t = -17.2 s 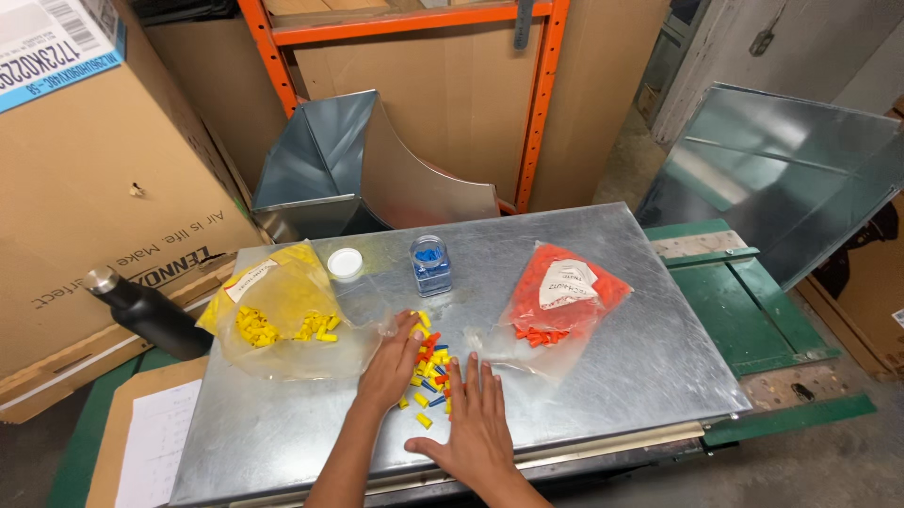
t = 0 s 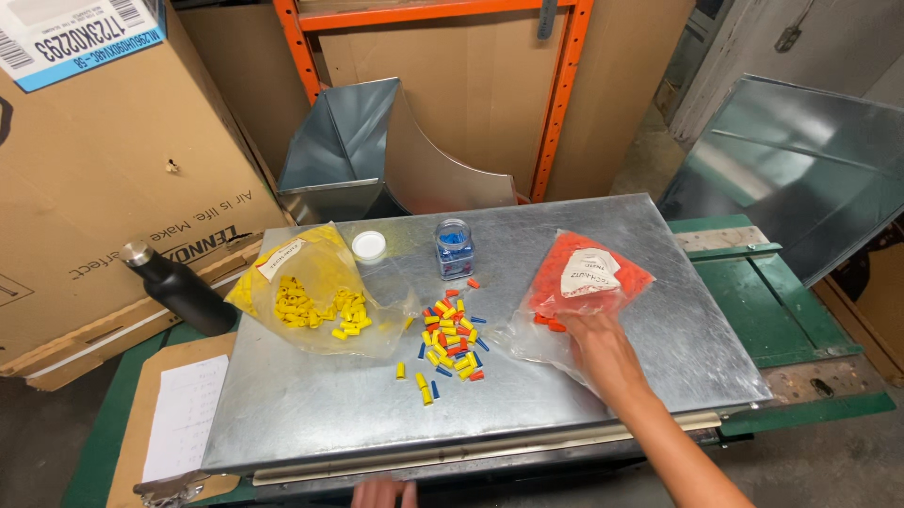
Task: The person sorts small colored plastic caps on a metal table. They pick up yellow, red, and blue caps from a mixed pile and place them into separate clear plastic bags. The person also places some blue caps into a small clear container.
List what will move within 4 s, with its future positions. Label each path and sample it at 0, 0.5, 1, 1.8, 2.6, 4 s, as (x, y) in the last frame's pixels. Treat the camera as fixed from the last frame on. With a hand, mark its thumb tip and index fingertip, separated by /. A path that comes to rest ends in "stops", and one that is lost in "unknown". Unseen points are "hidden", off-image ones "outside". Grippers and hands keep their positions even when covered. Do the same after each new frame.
left hand: (411, 481)/(405, 492) (446, 347)/(399, 322) (445, 328)/(408, 310) (437, 328)/(429, 312) (384, 440)/(358, 406) (406, 442)/(357, 404)
right hand: (578, 338)/(559, 315) (603, 308)/(573, 283) (576, 320)/(572, 308) (504, 389)/(509, 377) (438, 392)/(435, 383) (484, 321)/(490, 325)

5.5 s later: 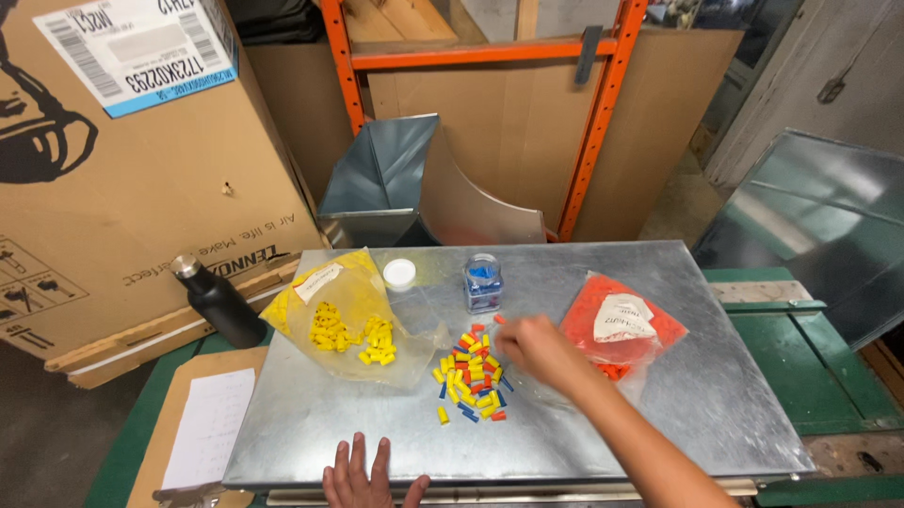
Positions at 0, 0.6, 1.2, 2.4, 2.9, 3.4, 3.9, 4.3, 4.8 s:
small blue cap: (507, 384) (505, 387) (490, 264) hidden hidden hidden hidden hidden hidden
small blue cap: (501, 398) (501, 398) (501, 398) (497, 393) (485, 262) hidden hidden hidden hidden
small yellow cap: hidden hidden hidden hidden (504, 381) (504, 381) (503, 384) (404, 359) hidden
right hand: (502, 344)/(508, 363) (516, 391)/(518, 400) (489, 265)/(493, 277) (511, 395)/(502, 393) (490, 264)/(488, 263) (514, 313)/(504, 320) (502, 392)/(499, 375) (399, 368)/(408, 361) (381, 348)/(380, 350)

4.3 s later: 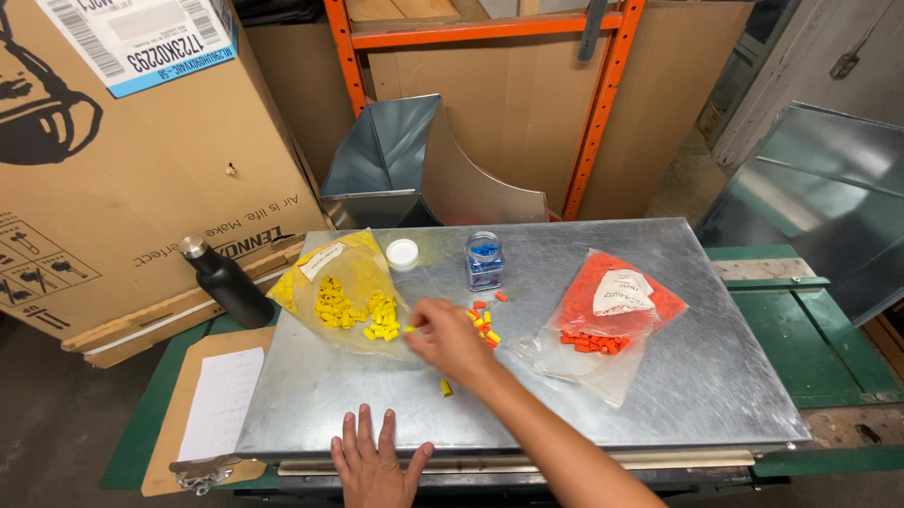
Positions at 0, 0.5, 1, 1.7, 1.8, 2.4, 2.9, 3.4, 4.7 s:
small yellow cap: (490, 382) (490, 382) (490, 382) (494, 378) (493, 366) (380, 314) hidden hidden hidden
right hand: (405, 338)/(414, 331) (387, 318)/(386, 321) (484, 394)/(495, 366) (484, 385)/(498, 374) (487, 374)/(501, 366) (370, 323)/(377, 309) (503, 376)/(499, 373) (506, 393)/(503, 384) (488, 386)/(482, 356)

